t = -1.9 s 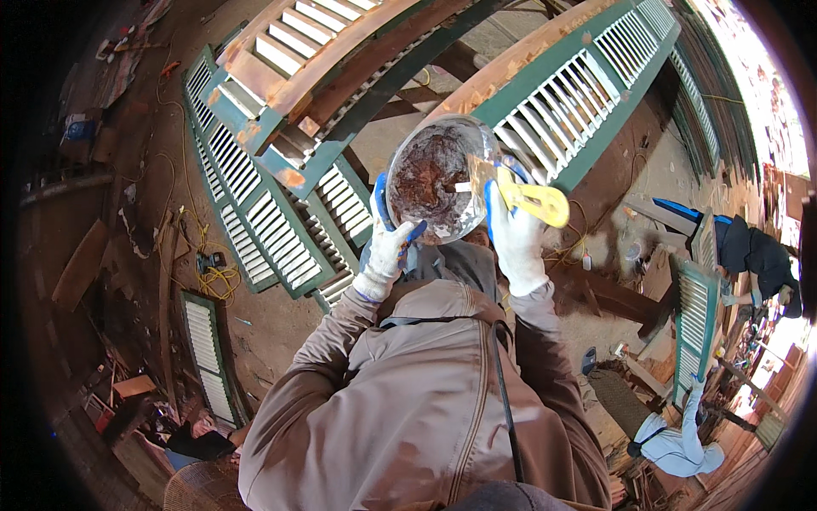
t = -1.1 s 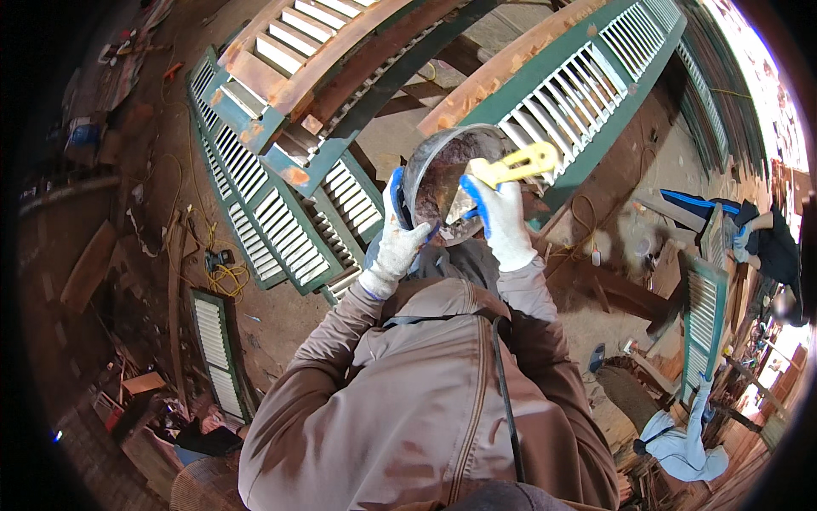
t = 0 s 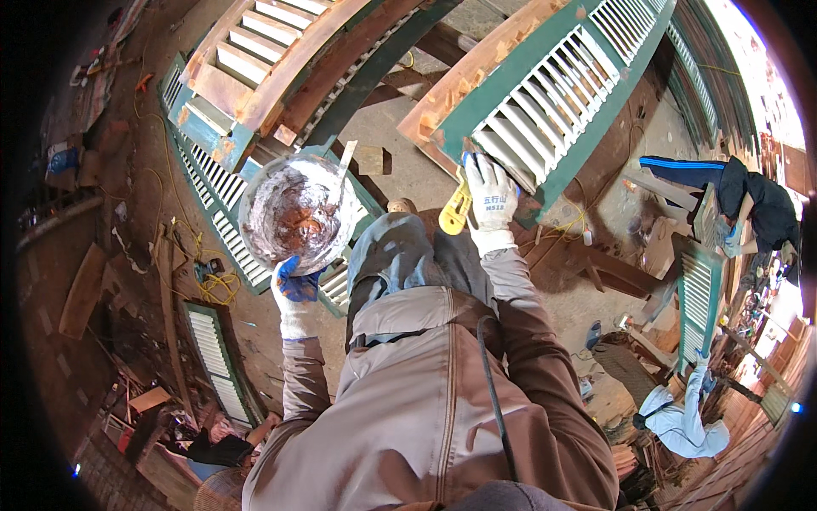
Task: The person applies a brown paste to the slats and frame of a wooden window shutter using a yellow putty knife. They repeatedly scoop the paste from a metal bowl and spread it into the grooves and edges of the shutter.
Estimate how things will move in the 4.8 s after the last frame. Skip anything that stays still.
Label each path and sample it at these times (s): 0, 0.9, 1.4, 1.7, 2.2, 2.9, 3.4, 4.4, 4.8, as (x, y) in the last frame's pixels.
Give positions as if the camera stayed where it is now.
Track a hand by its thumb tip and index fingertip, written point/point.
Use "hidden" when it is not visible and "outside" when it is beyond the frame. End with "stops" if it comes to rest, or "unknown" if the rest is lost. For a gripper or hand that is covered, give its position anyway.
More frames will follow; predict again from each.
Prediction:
metal bowl of brown paste: (297, 213) (300, 201) (300, 199) (298, 194) (295, 194) (292, 186) (322, 163) (369, 174) (373, 202)
yellow putty knife: (460, 202) (458, 202) (447, 221) (422, 178) (431, 200) (507, 279) (512, 263) (619, 196) (615, 175)
left hand: (290, 262)/(294, 252) (287, 250)/(291, 240) (288, 248)/(292, 241) (286, 246)/(290, 236) (283, 243)/(289, 233) (279, 235)/(285, 213) (305, 208)/(312, 184) (381, 218)/(373, 194) (390, 246)/(376, 219)
right hand: (473, 179)/(469, 156) (469, 178)/(469, 157) (454, 191)/(453, 167) (445, 157)/(448, 137) (447, 176)/(442, 153) (505, 249)/(513, 235) (509, 245)/(512, 228) (607, 185)/(607, 170) (603, 162)/(601, 146)

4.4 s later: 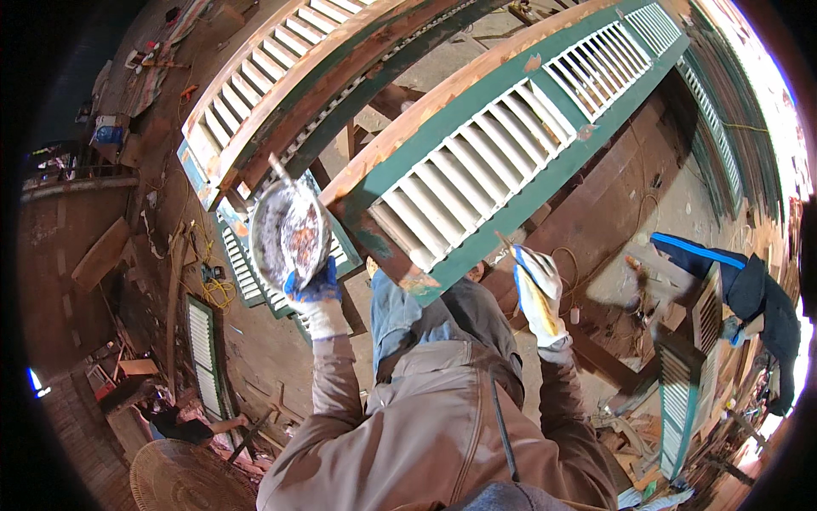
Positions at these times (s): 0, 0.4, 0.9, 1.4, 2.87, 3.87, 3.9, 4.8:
metal bowl of brown paste: (290, 235) (294, 258) (314, 230) (355, 270) (385, 182) (410, 142) stops
yellow putty knife: (531, 284) (526, 259) (517, 187) (466, 172) (544, 146) (540, 122) (538, 118) (532, 112)
left hand: (289, 273)/(296, 251) (296, 296)/(299, 272) (328, 264)/(321, 244) (384, 303)/(371, 286) (400, 228)/(392, 215) (425, 193)/(411, 181) stops
right hand: (520, 270)/(518, 252) (514, 242)/(512, 224) (503, 175)/(484, 155) (455, 154)/(434, 149) (539, 123)/(532, 102) (544, 109)/(541, 88) (546, 106)/(543, 87) (544, 98)/(539, 79)

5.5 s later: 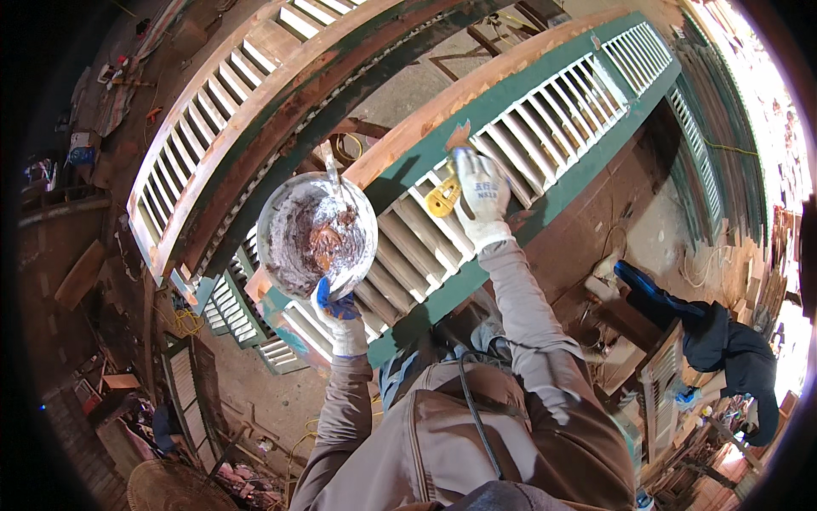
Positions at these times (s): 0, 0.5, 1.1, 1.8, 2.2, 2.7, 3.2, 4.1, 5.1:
metal bowl of brown paste: (317, 235) (315, 231) (309, 232) (305, 234) (303, 232) (311, 225) (514, 149) (602, 121) (464, 105)
yellow putty knife: (447, 190) (442, 220) (512, 269) (517, 271) (517, 271) (522, 289) (626, 167) (641, 131) (590, 88)
left hand: (325, 297)/(322, 275) (323, 290)/(319, 270) (315, 285)/(311, 268) (314, 288)/(308, 272) (309, 282)/(307, 268) (316, 278)/(321, 263) (516, 204)/(498, 191) (598, 154)/(562, 119) (491, 152)/(474, 142)
right hand: (465, 174)/(463, 152) (449, 199)/(446, 178) (521, 243)/(517, 225) (521, 247)/(513, 228) (517, 251)/(505, 235) (515, 281)/(514, 263) (606, 163)/(608, 158) (623, 126)/(618, 117) (593, 76)/(589, 62)

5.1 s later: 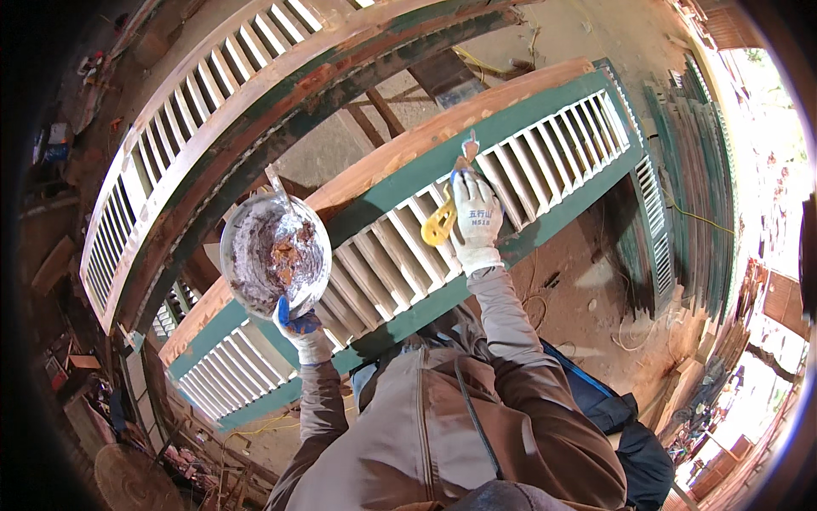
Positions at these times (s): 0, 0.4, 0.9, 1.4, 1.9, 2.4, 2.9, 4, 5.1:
metal bowl of brown paste: (276, 255) (276, 259) (278, 261) (277, 259) (267, 255) (264, 249) (267, 244) (305, 201) (488, 72)
yellow putty knife: (446, 215) (451, 220) (453, 235) (472, 246) (504, 291) (504, 296) (508, 291) (631, 246) (640, 192)
left hand: (290, 313)/(280, 297) (284, 316)/(280, 299) (288, 322)/(282, 301) (285, 317)/(281, 299) (281, 318)/(270, 293) (268, 302)/(264, 281) (269, 291)/(269, 270) (310, 271)/(302, 249) (482, 92)/(470, 89)
right hand: (459, 194)/(458, 174) (466, 206)/(471, 180) (459, 212)/(461, 190) (466, 223)/(468, 200) (507, 266)/(516, 249) (502, 272)/(507, 257) (508, 272)/(503, 254) (626, 235)/(633, 224) (634, 182)/(631, 169)

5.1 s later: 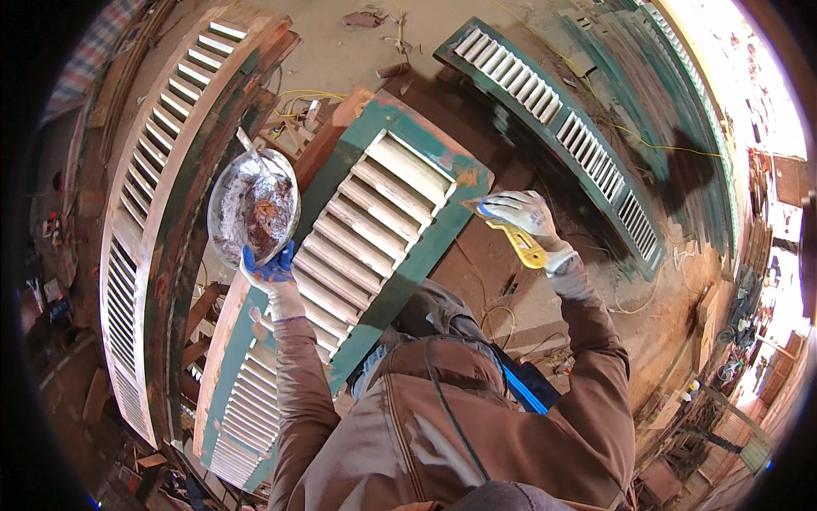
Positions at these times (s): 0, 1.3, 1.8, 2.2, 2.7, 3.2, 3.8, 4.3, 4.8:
yellow putty knife: (511, 234) (524, 231) (524, 216) (528, 212) (464, 161) (447, 136) (462, 147) (457, 124) (523, 185)
left hand: (243, 252)/(249, 236) (244, 257)/(245, 240) (240, 250)/(244, 235) (243, 254)/(247, 236) (250, 261)/(251, 240) (252, 261)/(255, 241) (256, 264)/(256, 244) (255, 254)/(258, 236) (252, 239)/(257, 223)
right hand: (500, 221)/(488, 207) (507, 213)/(502, 194) (513, 197)/(505, 180) (514, 196)/(508, 178) (445, 151)/(431, 127) (433, 125)/(414, 113) (447, 146)/(428, 134) (461, 113)/(445, 100) (500, 184)/(495, 163)

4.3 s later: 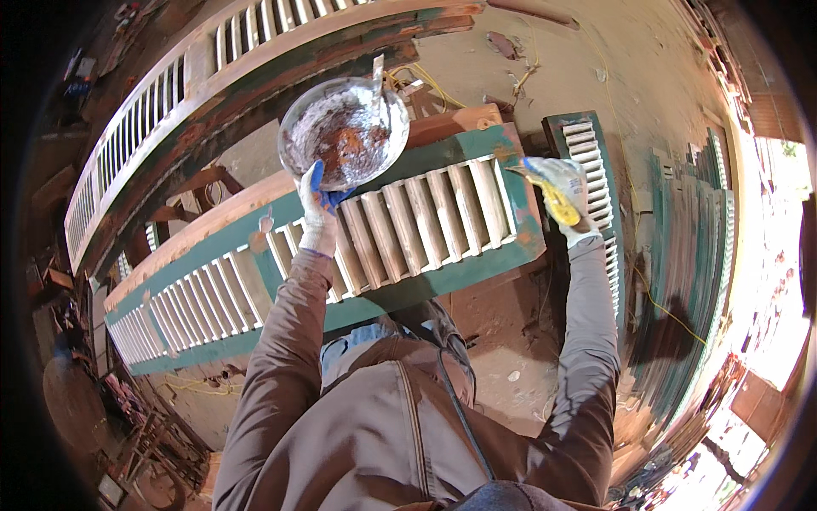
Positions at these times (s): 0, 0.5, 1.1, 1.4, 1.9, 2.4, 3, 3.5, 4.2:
metal bowl of brown paste: (343, 133) (343, 133) (177, 313) (177, 389) (186, 397) (177, 370) (169, 344) stops
yellow putty knife: (546, 192) (564, 272) (569, 292) (547, 240) (475, 212) (402, 251) (382, 261) (408, 257) (383, 265)
left hand: (303, 172)/(313, 159) (314, 158)/(326, 148) (188, 347)/(190, 324) (196, 403)/(193, 385) (209, 407)/(207, 394) (200, 386)/(198, 368) (221, 354)/(226, 354) (233, 325)/(224, 328) (234, 325)/(224, 323)
right hand: (556, 186)/(550, 167) (549, 260)/(553, 241) (549, 275)/(559, 258) (519, 228)/(521, 209) (446, 211)/(446, 189) (374, 255)/(385, 226) (369, 269)/(372, 248) (401, 265)/(395, 250) (366, 272)/(370, 258)

